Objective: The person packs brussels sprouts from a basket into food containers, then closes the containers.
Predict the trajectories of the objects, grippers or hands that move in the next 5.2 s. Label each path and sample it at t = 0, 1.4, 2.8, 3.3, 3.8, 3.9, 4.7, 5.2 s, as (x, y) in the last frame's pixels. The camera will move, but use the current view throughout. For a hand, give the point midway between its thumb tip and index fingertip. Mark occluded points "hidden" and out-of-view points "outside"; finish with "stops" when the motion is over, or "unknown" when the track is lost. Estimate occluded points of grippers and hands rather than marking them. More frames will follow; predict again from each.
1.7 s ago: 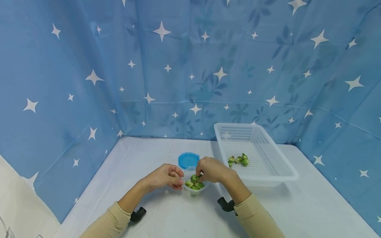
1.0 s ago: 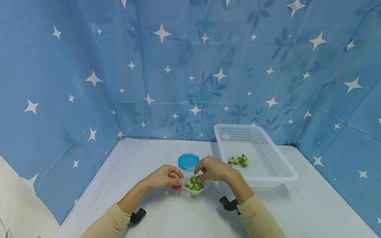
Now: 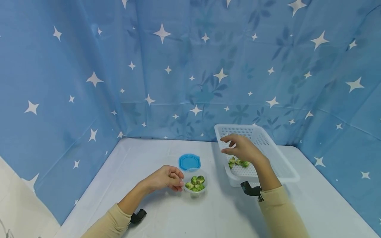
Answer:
green brussels sprout: (245, 158) (245, 158) (245, 159) (245, 157) (244, 154) (243, 153) (238, 142) (228, 135)
right hand: (224, 147) (241, 143) (246, 158) (246, 158) (246, 154) (245, 153) (239, 141) (229, 134)

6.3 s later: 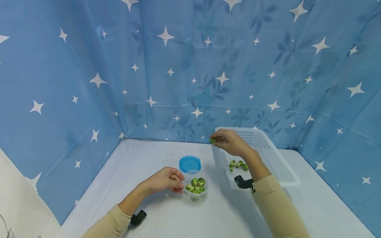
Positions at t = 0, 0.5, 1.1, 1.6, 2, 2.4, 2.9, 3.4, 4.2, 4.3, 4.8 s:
green brussels sprout: (213, 141) (205, 147) (199, 156) (196, 163) (194, 170) (192, 175) (191, 179) stops
right hand: (214, 142) (208, 149) (202, 157) (199, 165) (197, 171) (195, 177) (192, 182) stops

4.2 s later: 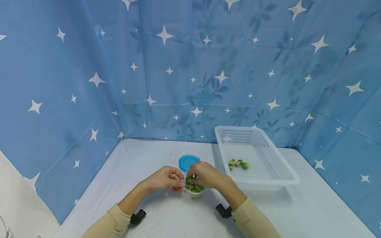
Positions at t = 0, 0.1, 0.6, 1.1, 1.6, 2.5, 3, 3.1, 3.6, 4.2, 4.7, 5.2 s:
right hand: (191, 182) (191, 182) (191, 183) (192, 180) (195, 172) (217, 146) (230, 139) (232, 138) (238, 138) (242, 147) (242, 155) (245, 161)

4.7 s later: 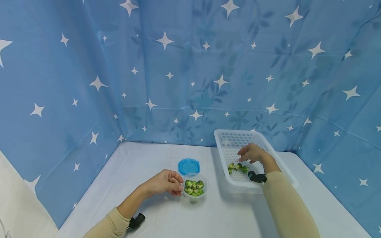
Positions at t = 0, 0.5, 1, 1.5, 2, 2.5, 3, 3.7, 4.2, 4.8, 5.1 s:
green brussels sprout: (245, 169) (245, 169) (245, 170) (246, 170) (245, 166) (242, 161) (238, 152) (223, 145) (216, 143) (209, 149) (205, 155)
right hand: (242, 158) (244, 165) (247, 169) (248, 170) (248, 167) (244, 161) (239, 152) (226, 145) (218, 145) (211, 150) (208, 156)

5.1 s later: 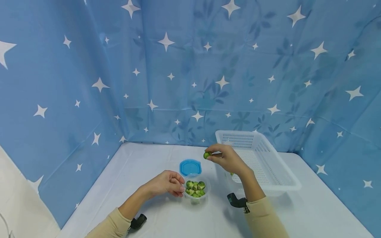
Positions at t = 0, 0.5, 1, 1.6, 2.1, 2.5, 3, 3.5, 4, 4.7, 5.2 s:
green brussels sprout: (207, 155) (199, 165) (194, 175) (190, 185) (190, 189) stops
right hand: (209, 156) (200, 166) (196, 177) (194, 186) (192, 191) (191, 193) (192, 193) (192, 192) (194, 181) (209, 156) (224, 146)

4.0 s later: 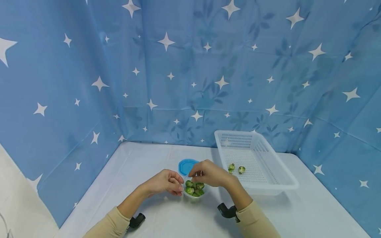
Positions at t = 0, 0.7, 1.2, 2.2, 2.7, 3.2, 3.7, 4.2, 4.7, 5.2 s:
green brussels sprout: (242, 170) (242, 170) (242, 170) (242, 170) (242, 170) (242, 170) (242, 170) (242, 170) (241, 168) (238, 158)
right hand: (193, 181) (208, 155) (223, 146) (235, 146) (236, 151) (238, 158) (241, 166) (244, 170) (244, 169) (241, 160)

